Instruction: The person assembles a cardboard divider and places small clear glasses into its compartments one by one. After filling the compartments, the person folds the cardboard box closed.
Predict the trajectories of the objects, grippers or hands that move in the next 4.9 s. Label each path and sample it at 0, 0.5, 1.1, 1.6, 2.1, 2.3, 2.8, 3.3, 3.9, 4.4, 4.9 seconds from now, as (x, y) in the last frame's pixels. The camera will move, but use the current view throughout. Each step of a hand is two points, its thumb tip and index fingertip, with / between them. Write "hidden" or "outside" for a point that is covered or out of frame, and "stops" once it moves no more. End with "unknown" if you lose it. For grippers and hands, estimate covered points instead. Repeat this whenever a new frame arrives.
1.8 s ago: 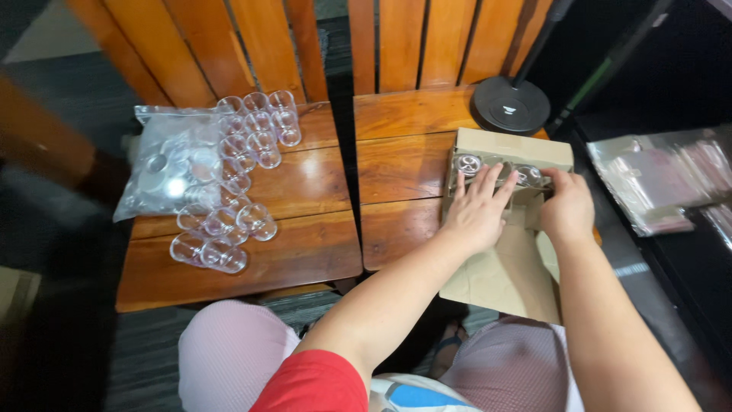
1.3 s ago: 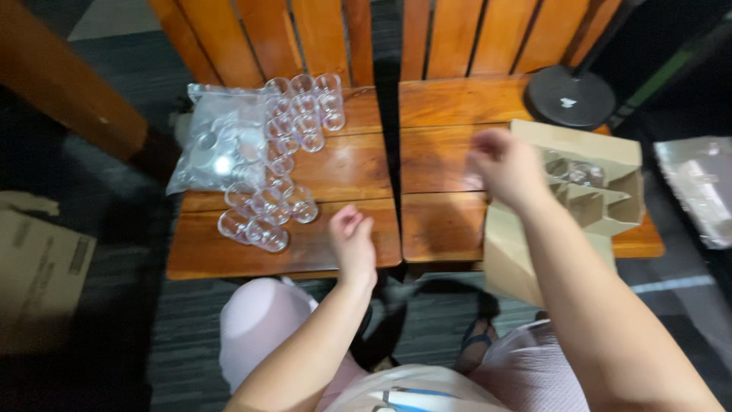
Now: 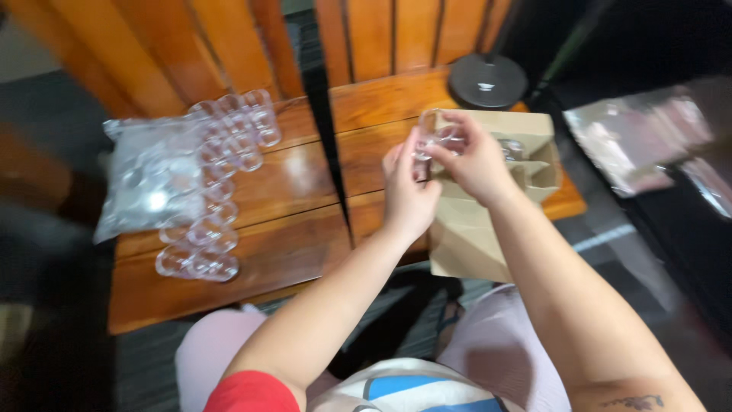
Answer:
small clear glass: (436, 134) (559, 129) (547, 144) (542, 148) (539, 150) (535, 149) (527, 150) stops
small clear glass: (265, 128) (265, 128) (265, 128) (265, 128) (265, 128) (265, 128) (265, 128) (265, 128) (256, 128) (275, 117) (424, 136)
left hand: (432, 183)/(416, 130) (524, 173)/(535, 121) (532, 178)/(522, 140) (533, 176)/(517, 142) (527, 172)/(516, 142) (528, 160)/(516, 136) (492, 159)/(483, 130) (304, 131)/(294, 117) (250, 138)/(240, 124) (268, 128)/(253, 106) (421, 148)/(409, 122)
right hand: (428, 150)/(444, 114) (538, 143)/(573, 113) (527, 160)/(550, 130) (527, 159)/(545, 138) (525, 160)/(539, 140) (525, 158)/(538, 139) (531, 140)/(539, 134) (359, 130)/(361, 118) (251, 139)/(258, 118) (272, 132)/(278, 107) (420, 151)/(434, 122)

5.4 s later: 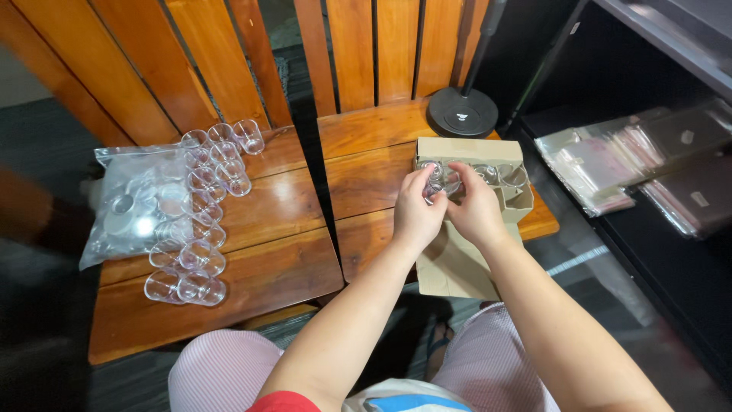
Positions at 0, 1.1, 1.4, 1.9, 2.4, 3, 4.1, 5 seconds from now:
small clear glass: (234, 179) (234, 179) (234, 179) (234, 179) (234, 179) (234, 179) (234, 179) (253, 187)
left hand: (442, 195)/(433, 166) (438, 203)/(427, 179) (437, 203)/(428, 177) (438, 204)/(428, 179) (438, 204)/(429, 179) (443, 202)/(430, 179) (436, 206)/(428, 181) (250, 195)/(232, 174)
right hand: (438, 198)/(450, 166) (437, 203)/(444, 181) (438, 202)/(441, 181) (453, 216)/(470, 183) (461, 218)/(468, 187) (453, 232)/(469, 185) (453, 236)/(476, 188) (253, 194)/(235, 166)

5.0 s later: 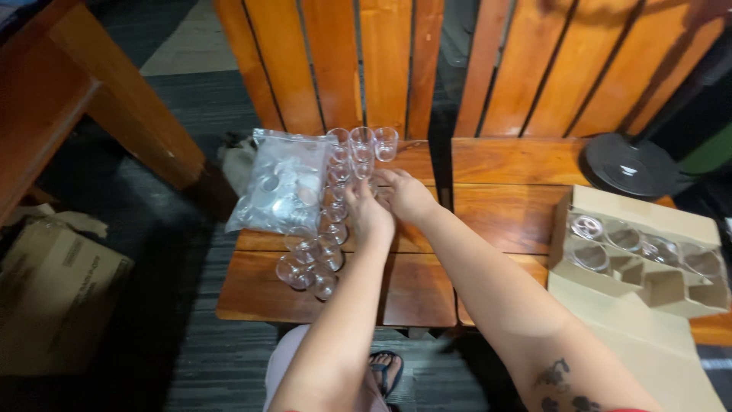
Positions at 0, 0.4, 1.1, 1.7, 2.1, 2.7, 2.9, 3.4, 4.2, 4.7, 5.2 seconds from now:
small clear glass: (380, 192) (389, 194) (626, 216) (654, 259) (624, 262) (608, 257) (628, 260) (622, 261) stops
small clear glass: (327, 254) (327, 254) (327, 254) (327, 254) (327, 254) (327, 254) (327, 254) (327, 254) (327, 254) (333, 249) (338, 243)
left hand: (379, 200)/(367, 176) (389, 202)/(384, 180) (607, 236)/(621, 195) (608, 293)/(608, 264) (596, 282)/(597, 263) (599, 277)/(600, 254) (601, 282)/(617, 243) (602, 275)/(615, 240) (590, 279)/(590, 229) (374, 231)/(364, 220) (332, 243)/(337, 235)
right hand: (380, 200)/(372, 169) (386, 194)/(388, 187) (614, 230)/(653, 193) (632, 275)/(657, 238) (637, 276)/(624, 246) (615, 281)/(604, 244) (625, 281)/(660, 248) (611, 277)/(628, 254) (617, 272)/(659, 241) (412, 260)/(409, 241) (343, 255)/(336, 247)

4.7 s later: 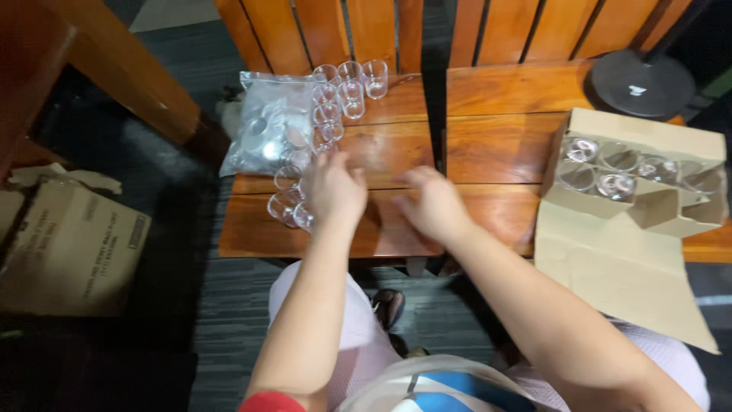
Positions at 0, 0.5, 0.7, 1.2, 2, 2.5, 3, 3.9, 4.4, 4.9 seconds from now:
small clear glass: (320, 190) (325, 187) (334, 183) (563, 191) (647, 218) (645, 217) (654, 206) stops
small clear glass: (307, 216) (307, 216) (307, 216) (307, 216) (307, 216) (307, 216) (307, 216) (307, 216) (315, 226) (328, 219)
left hand: (359, 172)/(349, 161) (318, 186)/(324, 179) (337, 182)/(332, 170) (562, 180)/(569, 159) (616, 215)/(643, 181) (611, 228)/(638, 182) (608, 228)/(645, 175) (551, 205)/(569, 162) (320, 236)/(316, 222) (338, 231)/(336, 226)
right hand: (398, 199)/(395, 180) (330, 198)/(323, 190) (349, 199)/(341, 193) (556, 210)/(557, 188) (627, 225)/(635, 218) (638, 223)/(645, 210) (665, 221)/(680, 205) (647, 189)/(649, 174) (337, 232)/(336, 209) (333, 231)/(326, 210)

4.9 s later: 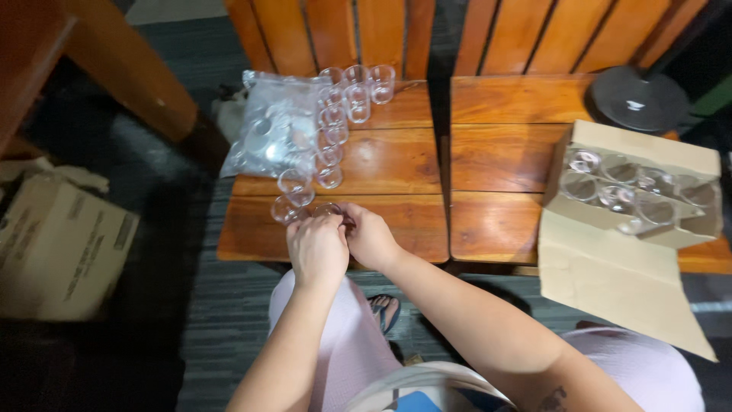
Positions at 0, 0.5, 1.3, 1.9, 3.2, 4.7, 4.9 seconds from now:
brown cardboard box with dividers: (631, 195) (631, 195) (631, 195) (631, 195) (631, 195) (638, 183) (639, 181)
small clear glass: (332, 217) (547, 171) outside (717, 208) (686, 215) hidden hidden
left hand: (343, 229)/(342, 224) (566, 176)/(568, 164) (689, 224)/(696, 212) (662, 224)/(674, 224) (668, 225)/(677, 216) (586, 192)/(588, 172) (604, 220)/(590, 169)
right hand: (338, 229)/(331, 208) (536, 192)/(562, 158) outside (720, 205)/outside (685, 224)/(690, 213) (684, 191)/(721, 194) (686, 194)/(706, 196)

